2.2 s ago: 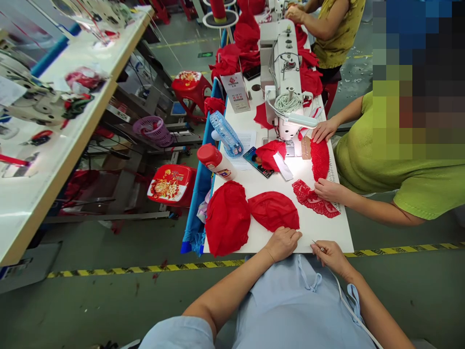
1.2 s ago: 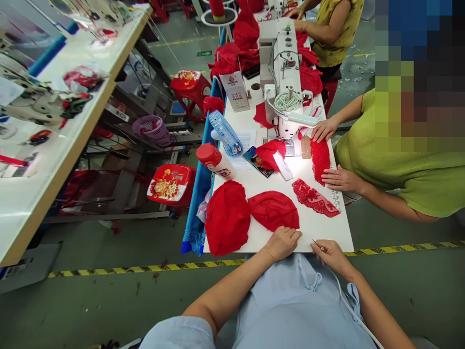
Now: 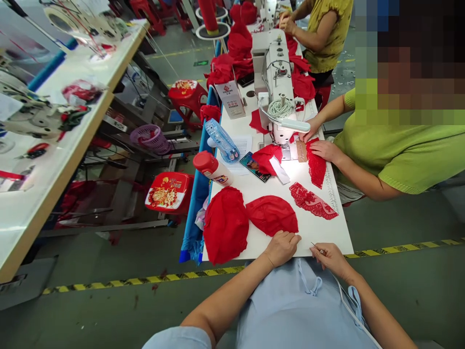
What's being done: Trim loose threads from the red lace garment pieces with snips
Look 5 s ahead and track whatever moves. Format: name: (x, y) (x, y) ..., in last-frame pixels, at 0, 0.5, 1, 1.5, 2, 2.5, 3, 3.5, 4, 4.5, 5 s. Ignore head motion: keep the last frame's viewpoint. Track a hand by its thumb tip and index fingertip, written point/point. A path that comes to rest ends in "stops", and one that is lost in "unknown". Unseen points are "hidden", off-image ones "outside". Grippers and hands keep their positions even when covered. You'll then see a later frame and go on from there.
thin metal snips: (316, 248) (328, 198) (324, 201) (324, 202) (325, 203) (318, 226) (313, 235) (320, 226) (327, 220) (317, 232) (317, 232)
right hand: (309, 248)/(315, 261) (330, 204)/(327, 200) (327, 196)/(327, 196) (328, 196)/(328, 196) (329, 198)/(329, 198) (326, 232)/(323, 230) (320, 239)/(318, 242) (324, 232)/(321, 229) (328, 224)/(325, 220) (321, 237)/(320, 238) (320, 238)/(320, 238)

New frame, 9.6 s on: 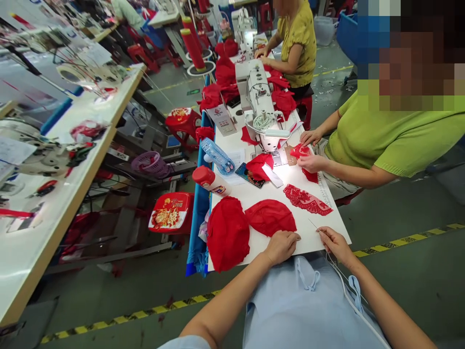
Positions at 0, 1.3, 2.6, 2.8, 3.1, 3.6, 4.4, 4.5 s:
thin metal snips: (314, 226) (312, 256) (306, 210) (305, 229) (323, 236) (341, 240) hidden hidden
red lace garment piece: hidden hidden (277, 237) (283, 252) (315, 268) (326, 255) (310, 238) (308, 242)
small leaf-shaped stack of red fabric: (270, 217) (270, 217) (270, 217) (270, 217) (270, 217) (274, 231) (262, 217) (262, 217)
left hand: (294, 242)/(299, 239) (279, 219)/(274, 217) (274, 236)/(275, 232) (287, 245)/(286, 248) (315, 264)/(310, 271) (279, 239)/(285, 230) (311, 229)/(309, 226) (309, 224)/(307, 219)
right hand: (319, 232)/(316, 232) (318, 257)/(318, 265) (306, 215)/(305, 202) (302, 233)/(304, 243) (320, 241)/(314, 254) (330, 249)/(325, 250) (310, 272)/(302, 277) (313, 270)/(302, 267)

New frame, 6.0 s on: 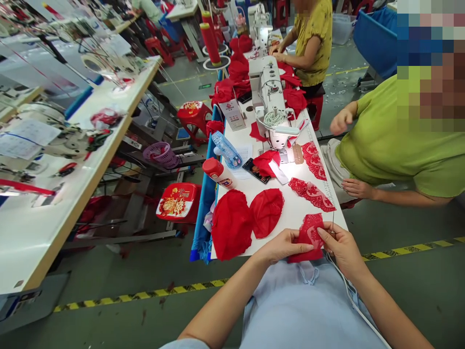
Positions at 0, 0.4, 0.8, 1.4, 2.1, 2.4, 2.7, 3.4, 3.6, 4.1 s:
thin metal snips: (333, 222) (322, 203) (323, 207) (310, 234) stops
red lace garment piece: (309, 238) (297, 242) stops
left hand: (316, 247)/(315, 246) (298, 233)/(299, 235) (293, 237)/(296, 232) (290, 244)/(297, 234) (286, 239)/(294, 233) stops
right hand: (317, 229)/(316, 230) (319, 208)/(315, 205) (324, 216)/(320, 207) (313, 239)/(316, 246) stops

